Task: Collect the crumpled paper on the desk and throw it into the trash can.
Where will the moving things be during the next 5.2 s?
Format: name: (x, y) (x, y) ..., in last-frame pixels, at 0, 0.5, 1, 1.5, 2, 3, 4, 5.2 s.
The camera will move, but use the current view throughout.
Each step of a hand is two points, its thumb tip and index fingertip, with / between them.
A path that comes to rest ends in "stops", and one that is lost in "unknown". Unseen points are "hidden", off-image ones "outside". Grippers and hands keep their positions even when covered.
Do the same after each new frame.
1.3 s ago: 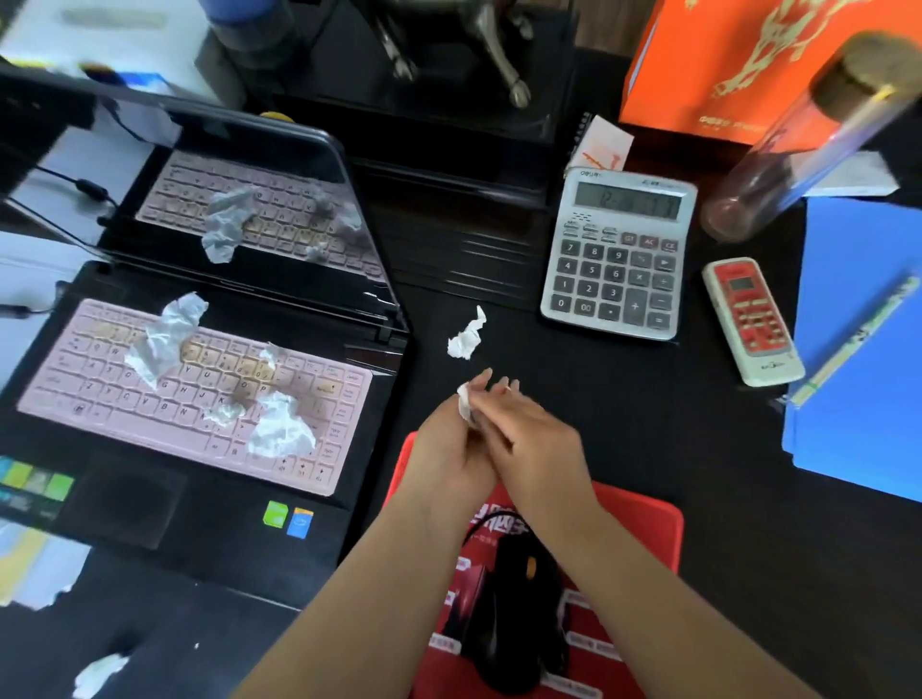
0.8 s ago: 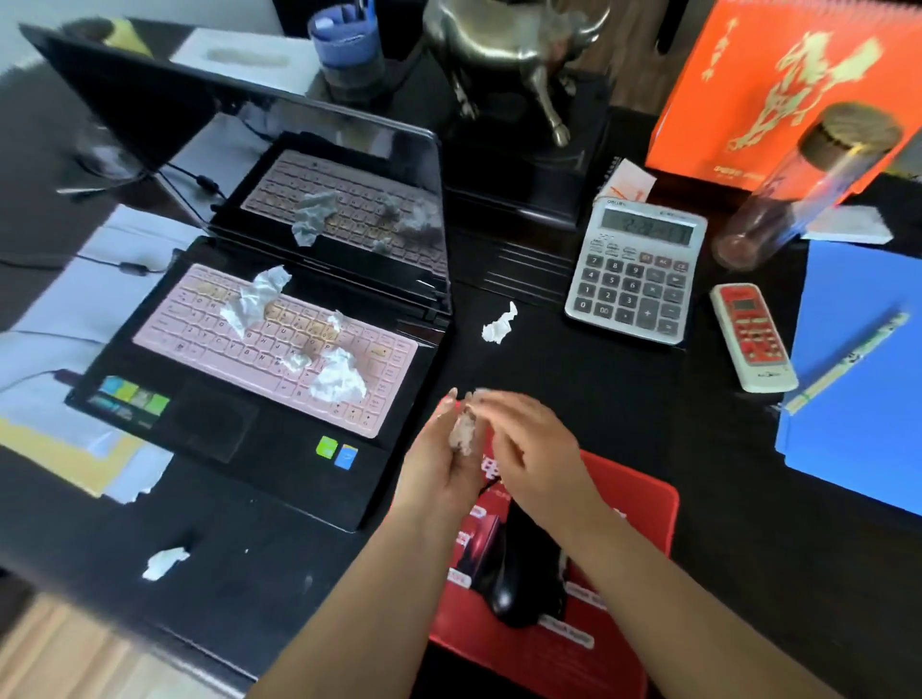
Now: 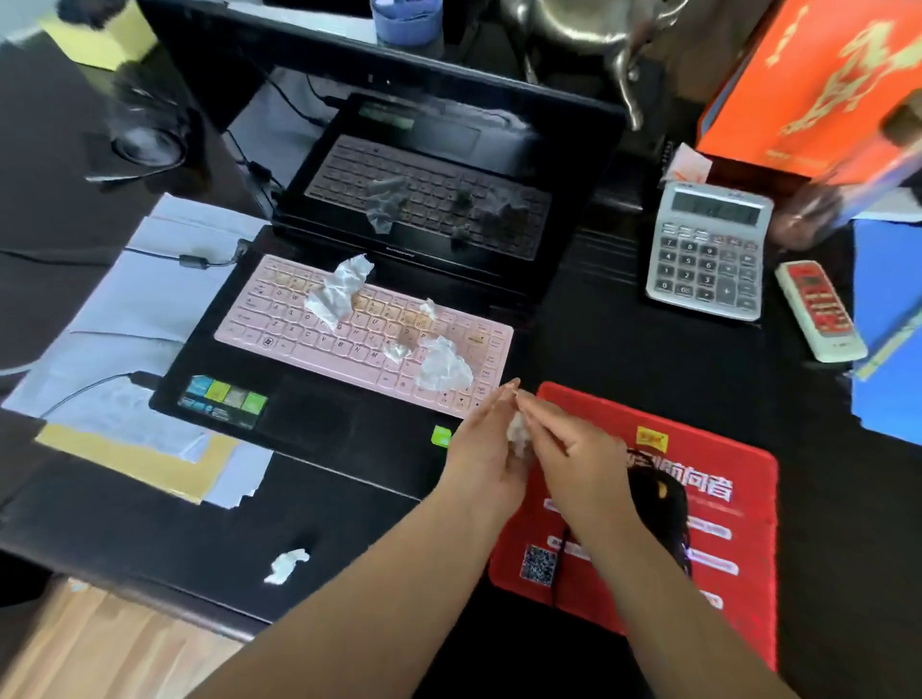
wad of white paper scraps: (519, 431) (443, 462) (199, 516) (258, 513) (326, 463) (345, 373) (333, 370) (264, 373)
small crumpled white paper scrap: (285, 565) (285, 565) (285, 565) (281, 512) (356, 433) hidden hidden hidden
wide crumpled white paper: (444, 368) (444, 368) (444, 368) (444, 368) (444, 368) (425, 372) hidden hidden
small white paper ball: (396, 350) (396, 350) (396, 350) (396, 350) (396, 350) (396, 350) (414, 324) hidden
left hand: (516, 390)/(529, 385) (448, 440)/(454, 411) (199, 478)/(195, 456) (271, 477)/(287, 454) (342, 415)/(357, 417) (349, 340)/(358, 326) (335, 336)/(343, 319) (274, 335)/(293, 334)
right hand: (525, 415)/(516, 389) (416, 529)/(439, 436) (257, 651)/(265, 582) (224, 561)/(279, 507) (334, 465)/(342, 441) (435, 401)/(434, 375) (423, 317)/(421, 294) (237, 383)/(263, 318)

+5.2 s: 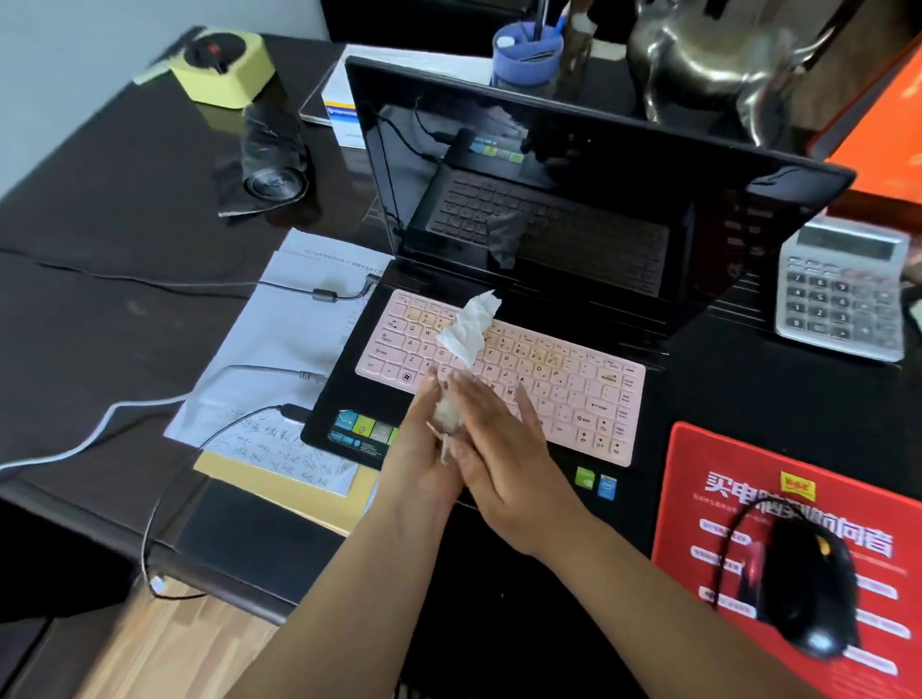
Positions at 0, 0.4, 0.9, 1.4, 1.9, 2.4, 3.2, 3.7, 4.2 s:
wad of white paper scraps: (447, 417) (382, 394) (394, 393) (580, 525) outside outside outside outside outside
long crumpled white paper: (470, 327) (460, 328) (459, 349) hidden hidden hidden hidden hidden hidden
left hand: (440, 375)/(463, 376) (385, 357)/(391, 340) (404, 354)/(411, 337) (627, 473)/(647, 484) outside unknown
right hand: (446, 432)/(450, 363) (453, 333)/(477, 287) (475, 364)/(475, 338) (591, 536)/(589, 497) outside outside outside unknown

